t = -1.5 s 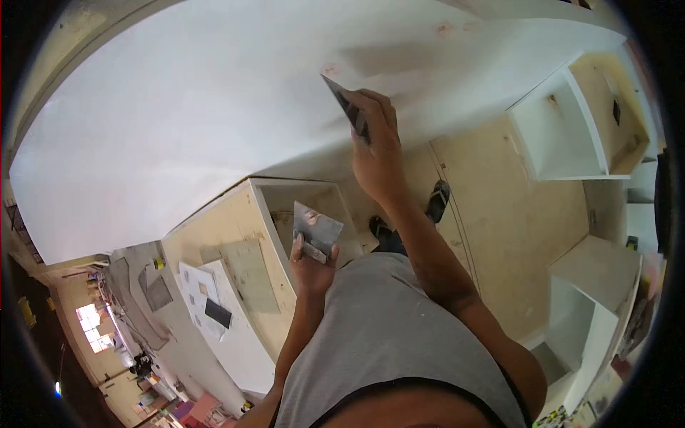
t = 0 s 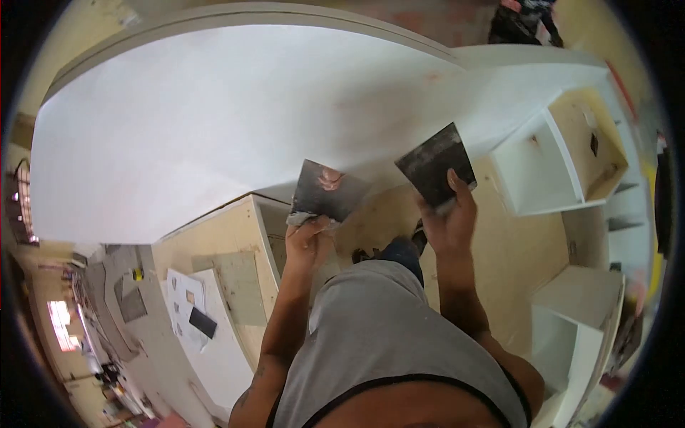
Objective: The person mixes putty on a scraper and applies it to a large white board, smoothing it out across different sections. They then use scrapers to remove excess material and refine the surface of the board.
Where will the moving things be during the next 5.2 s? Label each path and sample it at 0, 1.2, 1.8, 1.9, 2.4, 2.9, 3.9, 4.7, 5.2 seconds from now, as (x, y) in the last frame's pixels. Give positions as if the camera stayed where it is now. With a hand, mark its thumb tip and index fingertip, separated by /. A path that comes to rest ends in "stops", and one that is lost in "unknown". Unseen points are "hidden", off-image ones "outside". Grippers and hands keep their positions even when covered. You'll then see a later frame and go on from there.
dark metal putty scraper: (437, 166) (439, 88) (432, 80) (429, 81) (430, 82) (458, 81) (429, 74) (470, 56) (461, 204)
metal scraper with putty-crusted grip: (325, 195) (368, 243) (338, 255) (342, 253) (356, 243) (365, 230) (360, 224) (409, 234) (396, 215)
left hand: (317, 217)/(320, 191) (374, 261)/(358, 232) (340, 272)/(342, 263) (345, 272)/(343, 258) (362, 261)/(353, 237) (373, 251)/(357, 223) (375, 244)/(358, 221) (386, 226)/(401, 216) (376, 209)/(392, 198)
right hand: (443, 180)/(433, 164) (445, 112)/(445, 76) (426, 101)/(433, 67) (424, 102)/(431, 69) (428, 102)/(436, 68) (451, 100)/(460, 73) (418, 91)/(437, 69) (489, 77)/(472, 56) (455, 204)/(451, 185)

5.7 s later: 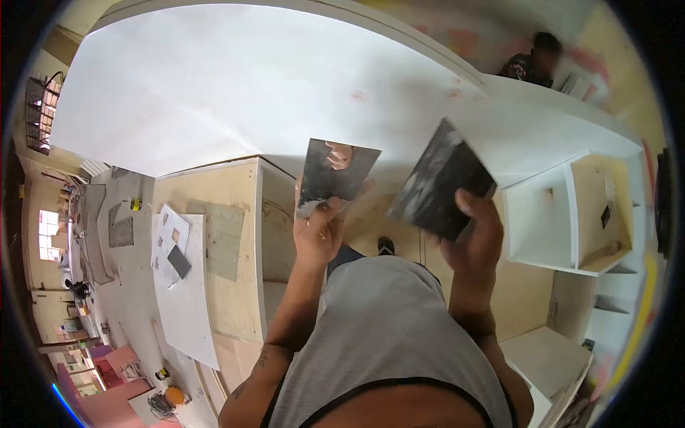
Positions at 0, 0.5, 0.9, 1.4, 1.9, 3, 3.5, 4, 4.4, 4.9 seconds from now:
dark metal putty scraper: (444, 184) (413, 136) (372, 57) (369, 69) (357, 76) (392, 48) (334, 190) (341, 192) (339, 38) (308, 46)
metal scraper with putty-crusted grip: (334, 175) (301, 209) (287, 200) (291, 189) (300, 187) (293, 183) (295, 209) (279, 191) (238, 177) (232, 173)
left hand: (331, 202)/(331, 165) (311, 214)/(318, 188) (290, 212)/(287, 180) (288, 202)/(289, 179) (293, 200)/(300, 182) (265, 172)/(287, 164) (266, 203)/(290, 192) (288, 219)/(292, 191) (235, 187)/(237, 161) (232, 181)/(234, 156)
right hand: (464, 188)/(458, 163) (414, 148)/(411, 124) (364, 85)/(381, 45) (363, 97)/(376, 52) (366, 106)/(367, 62) (394, 89)/(384, 39) (340, 204)/(326, 180) (352, 199)/(348, 174) (324, 63)/(344, 25) (303, 80)/(312, 33)

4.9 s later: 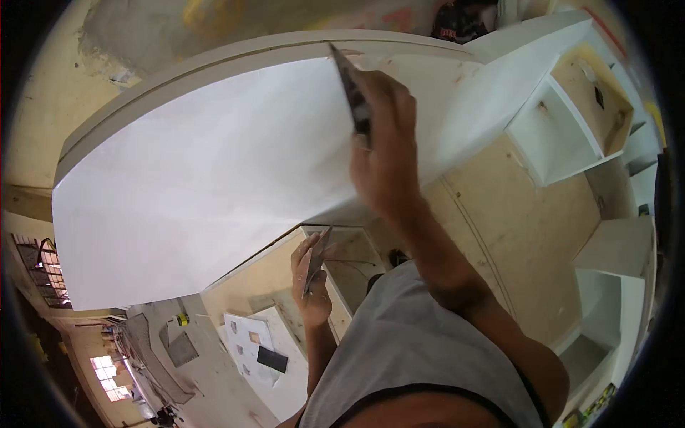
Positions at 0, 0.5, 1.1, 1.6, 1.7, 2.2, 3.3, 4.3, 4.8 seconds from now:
dark metal putty scraper: (353, 94) (325, 95) (320, 121) (369, 207) (409, 134) (391, 62) (427, 150) (366, 238) (367, 270)
metal scraper with putty-crusted grip: (316, 260) (313, 262) (315, 259) (342, 276) (364, 278) (377, 234) (346, 251) (287, 290) (332, 298)
left hand: (318, 267)/(311, 243) (316, 273)/(309, 249) (319, 277)/(309, 246) (313, 267)/(326, 244) (322, 277)/(342, 253) (342, 248)/(359, 218) (316, 259)/(326, 233) (294, 306)/(288, 289) (340, 318)/(346, 301)
right hand: (360, 134)/(357, 78) (340, 132)/(333, 78) (346, 148)/(330, 100) (394, 223)/(366, 203) (420, 148)/(386, 118) (425, 57)/(380, 51) (436, 156)/(408, 126) (374, 241)/(365, 231) (367, 269)/(362, 264)

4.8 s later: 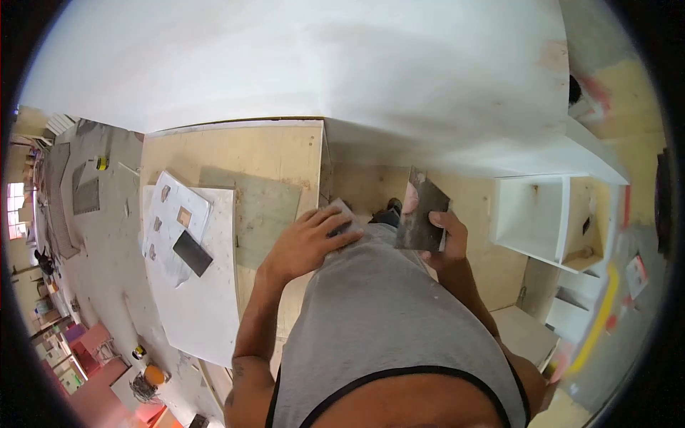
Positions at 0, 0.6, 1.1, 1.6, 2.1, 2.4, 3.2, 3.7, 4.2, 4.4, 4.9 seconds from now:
dark metal putty scraper: (422, 212) (375, 180) (431, 39) outside hidden hidden hidden (41, 181) (109, 160) hidden (45, 104)
metal scraper with putty-crusted grip: (342, 219) (301, 189) (263, 192) (251, 188) (255, 186) (251, 192) (254, 202) (239, 203) (175, 263) (189, 258) (225, 271)
left hand: (335, 247)/(361, 231) (295, 218)/(299, 216) (266, 216)/(261, 191) (247, 206)/(250, 187) (246, 198)/(260, 183) (246, 203)/(254, 186) (253, 208)/(258, 190) (222, 211)/(236, 193) (157, 265)/(171, 238) (168, 256)/(187, 232) (201, 262)/(228, 243)
right hand: (431, 211)/(413, 202) (386, 197)/(379, 175) (445, 88)/(439, 32) (473, 1)/outside unknown

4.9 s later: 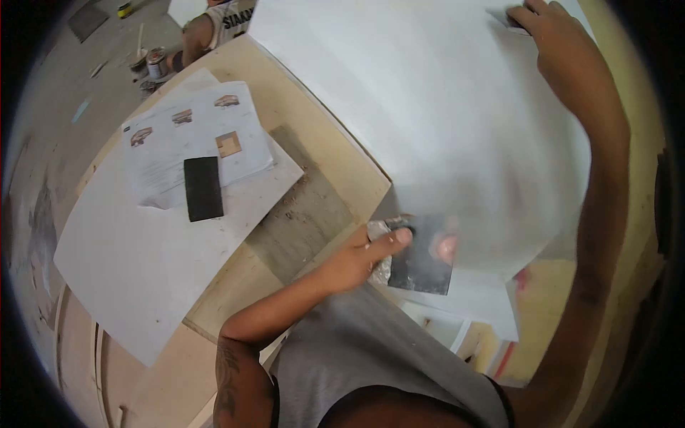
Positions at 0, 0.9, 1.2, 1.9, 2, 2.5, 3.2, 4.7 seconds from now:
dark metal putty scraper: (518, 18) (440, 280) (434, 344) (415, 388) (404, 387) (442, 324) (480, 229) (455, 270)
metal scraper with putty-crusted grip: (417, 254) (433, 325) (435, 351) (399, 376) (404, 388) (375, 319) hidden (383, 266)
left hand: (405, 232)/(418, 232) (435, 309)/(433, 303) (437, 339)/(434, 335) (392, 387)/(399, 365) (395, 396)/(421, 380) (359, 327)/(384, 327) (360, 311)/(365, 310) (381, 246)/(387, 248)
right hand: (548, 45)/(521, 9) (441, 287)/(443, 275) (441, 330)/(430, 326) (416, 395)/(410, 387) (411, 395)/(404, 385) (444, 328)/(445, 315) (474, 226)/(486, 229) (443, 275)/(460, 263)

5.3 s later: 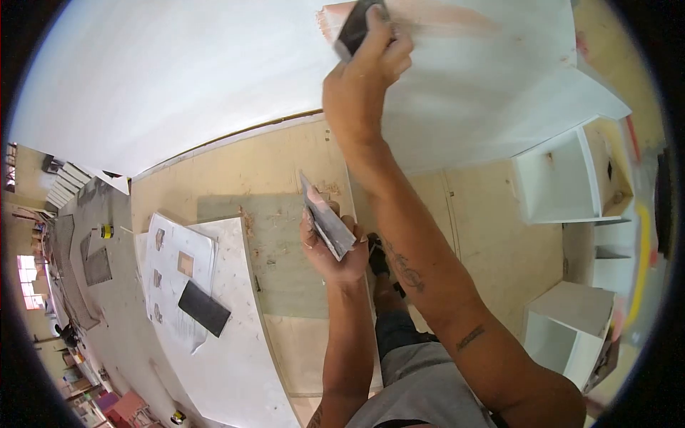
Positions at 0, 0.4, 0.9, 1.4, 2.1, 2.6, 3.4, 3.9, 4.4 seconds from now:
dark metal putty scraper: (360, 27) (336, 82) (483, 119) (359, 32) (457, 192) (459, 228) (210, 117) (198, 112) (208, 179)
metal scraper with putty-crusted grip: (326, 218) (326, 217) (362, 218) (331, 212) (383, 216) (415, 224) (389, 233) (384, 239) (260, 229)
left hand: (306, 219)/(311, 190) (294, 217)/(304, 198) (336, 213)/(352, 191) (304, 212)/(318, 191) (354, 209)/(373, 199) (409, 230)/(415, 215) (380, 228)/(385, 216) (373, 235)/(381, 225) (236, 239)/(251, 220)
right hand: (358, 61)/(381, 12) (356, 117)/(338, 74) (478, 137)/(479, 103) (353, 68)/(366, 25) (447, 210)/(446, 191) (482, 225)/(472, 212) (235, 119)/(196, 115) (218, 112)/(187, 107) (238, 182)/(209, 172)

